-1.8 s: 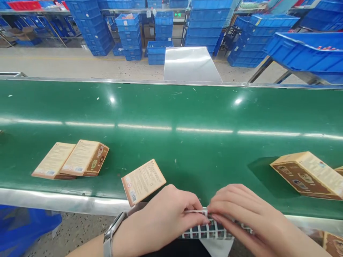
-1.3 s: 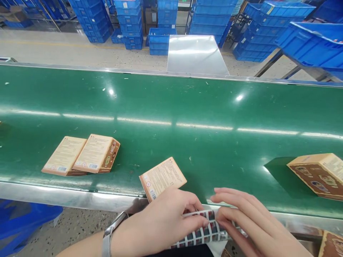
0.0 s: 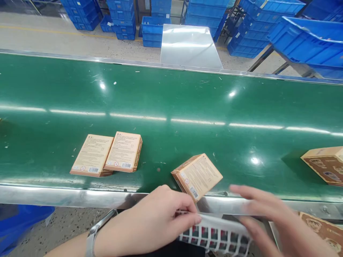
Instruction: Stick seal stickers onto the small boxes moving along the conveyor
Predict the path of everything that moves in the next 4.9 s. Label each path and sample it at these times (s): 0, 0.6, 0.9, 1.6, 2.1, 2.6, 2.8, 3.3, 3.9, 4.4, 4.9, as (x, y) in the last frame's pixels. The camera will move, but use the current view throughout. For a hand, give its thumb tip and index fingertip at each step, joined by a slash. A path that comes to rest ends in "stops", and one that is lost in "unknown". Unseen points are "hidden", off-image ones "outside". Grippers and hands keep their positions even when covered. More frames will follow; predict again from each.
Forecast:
holographic sticker sheet: (214, 234) (209, 225) (214, 223) (238, 208) (248, 208) (214, 223) (211, 216) (216, 212) (219, 216) (229, 214) (265, 229)
small brown and cream box: (197, 176) (201, 168) (209, 167) (224, 164) (235, 163) outside stops
small brown and cream box: (124, 151) (124, 151) (124, 151) (124, 151) (124, 151) (124, 151) (124, 151) (124, 151) (245, 156) (258, 154) (319, 158)
left hand: (198, 221)/(193, 237) (196, 216)/(189, 216) (209, 213)/(206, 203) (225, 214)/(226, 201) (233, 211)/(231, 198) (230, 214)/(220, 207) (215, 200)/(212, 207) (219, 188)/(214, 201) (227, 191)/(224, 187) (238, 192)/(234, 188) (247, 219)/(241, 221)

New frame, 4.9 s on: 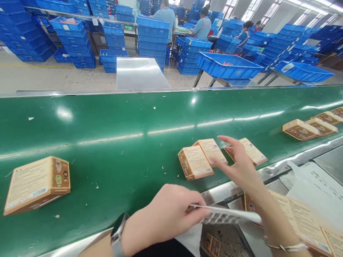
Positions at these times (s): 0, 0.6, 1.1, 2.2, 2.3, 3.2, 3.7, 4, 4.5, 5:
holographic sticker sheet: (220, 216) (194, 230) (181, 223) (189, 220) (191, 218) (204, 198) (182, 212) (182, 215) (182, 211) (183, 215)
small brown and cream box: (195, 162) (195, 162) (195, 162) (201, 157) (203, 156) (214, 150) (222, 148) (224, 147) (303, 133) (303, 133)
left hand: (207, 212)/(205, 217) (176, 224)/(177, 227) (181, 205)/(180, 222) (199, 188)/(194, 194) (201, 186)/(196, 193) (199, 177)/(199, 187) (174, 193)/(171, 208) (174, 198)/(172, 212) (178, 192)/(177, 206) (183, 189)/(170, 207)
right hand: (211, 157)/(216, 139) (184, 180)/(174, 156) (192, 201)/(184, 205) (205, 149)/(206, 150) (207, 149)/(207, 150) (218, 155)/(213, 151) (228, 148)/(226, 141) (231, 148)/(231, 141) (219, 162)/(216, 154) (194, 187)/(187, 187)

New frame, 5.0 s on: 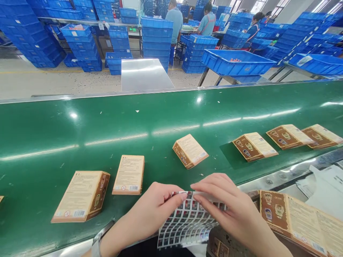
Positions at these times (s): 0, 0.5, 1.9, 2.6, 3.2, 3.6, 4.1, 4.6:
holographic sticker sheet: (188, 220) (193, 211) (207, 197) (216, 210) (207, 213) (204, 213) (211, 210) (218, 210)
small brown and cream box: (190, 151) (190, 151) (224, 140) (299, 129) stops
small brown and cream box: (129, 174) (129, 174) (129, 174) (129, 174) (129, 174) (215, 149) (223, 145) (232, 143)
left hand: (188, 193)/(174, 211) (194, 170)/(190, 183) (225, 158)/(212, 163) (209, 179)/(203, 192) unknown
right hand: (199, 191)/(192, 190) (218, 148)/(214, 151) (223, 130)/(231, 126) (217, 172)/(207, 169) (225, 144)/(219, 147) (221, 142)/(218, 144) (228, 139)/(225, 142) (234, 137)/(230, 139)

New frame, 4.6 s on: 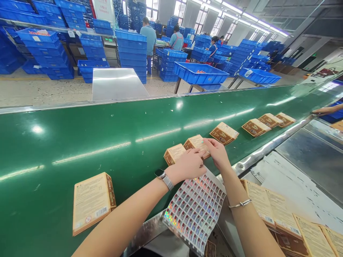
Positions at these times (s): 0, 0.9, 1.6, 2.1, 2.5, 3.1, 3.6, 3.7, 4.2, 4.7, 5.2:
holographic sticker sheet: (196, 211) hidden (161, 256) (173, 237) (195, 205) (185, 218) (192, 209) (194, 214) (164, 246) (155, 220) (161, 245)
small brown and cream box: (197, 146) (234, 135) stops
small brown and cream box: (175, 153) (191, 155) (159, 172) (159, 172) (182, 160) (192, 156) (199, 151) stops
small brown and cream box: (93, 202) (93, 202) (93, 202) (93, 202) (93, 202) (93, 202) (93, 202) (93, 202) (165, 165) (190, 150) (190, 150)
left hand: (202, 166)/(200, 172) outside (165, 223)/(149, 247) (181, 217)/(173, 226) (190, 194)/(190, 199) (195, 183)/(196, 184) (202, 179)/(202, 181) (206, 188)/(205, 192) (159, 226)/(151, 243) (128, 195)/(128, 174) (176, 236)/(169, 220)
right hand: (202, 139)/(201, 141) (194, 147)/(196, 140) (161, 223)/(154, 218) (177, 213)/(160, 216) (188, 147)/(188, 151) (195, 147)/(194, 150) (204, 138)/(207, 136) (205, 137)/(205, 133) (166, 177)/(160, 144) (169, 200)/(169, 185) (172, 216)/(166, 208)

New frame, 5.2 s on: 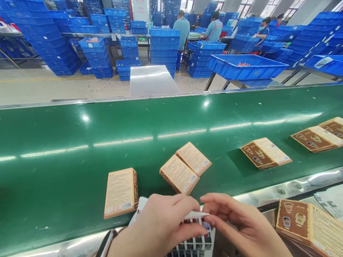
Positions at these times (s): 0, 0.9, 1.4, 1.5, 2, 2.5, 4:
holographic sticker sheet: (190, 236) (207, 245) (220, 245) (221, 247) (211, 239) (220, 246) (214, 228)
left hand: (206, 233)/(197, 216) (212, 216)/(199, 238) (208, 231)/(206, 228) (212, 229)/(208, 234) (201, 222)/(200, 228) (210, 230)/(194, 234) (213, 194)/(209, 205)
right hand: (205, 213)/(196, 204) (222, 227)/(210, 222) (240, 223)/(242, 237) (241, 236)/(233, 220) (241, 221)/(256, 238) (231, 232)/(234, 247) (271, 142)/(279, 124)

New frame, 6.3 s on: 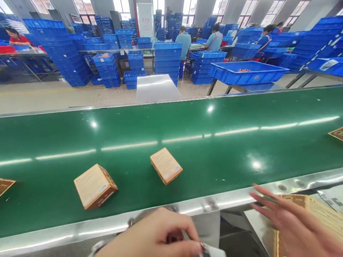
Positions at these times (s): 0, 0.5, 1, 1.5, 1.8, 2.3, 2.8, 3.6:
holographic sticker sheet: (209, 251) (187, 224) (200, 227) (206, 233) (216, 204) (168, 240) (168, 230) (201, 213)
small brown and cream box: (166, 166) (178, 163) (185, 161) (193, 159) (201, 159) stops
small brown and cream box: (95, 186) (95, 186) (95, 186) (95, 186) (95, 186) (95, 186) (95, 186) (190, 173)
left hand: (204, 248)/outside (189, 199)/(187, 200) (199, 201)/(197, 197) (209, 198)/(208, 191) (222, 212)/(215, 212) (171, 220)/(167, 220) (163, 207)/(165, 215) (202, 207)/(201, 210)
right hand: (272, 206)/(260, 196) (184, 153)/(186, 158) (194, 153)/(195, 156) (203, 152)/(215, 146) (225, 150)/(226, 148) (166, 202)/(158, 189) (181, 196)/(178, 199) (189, 160)/(194, 167)

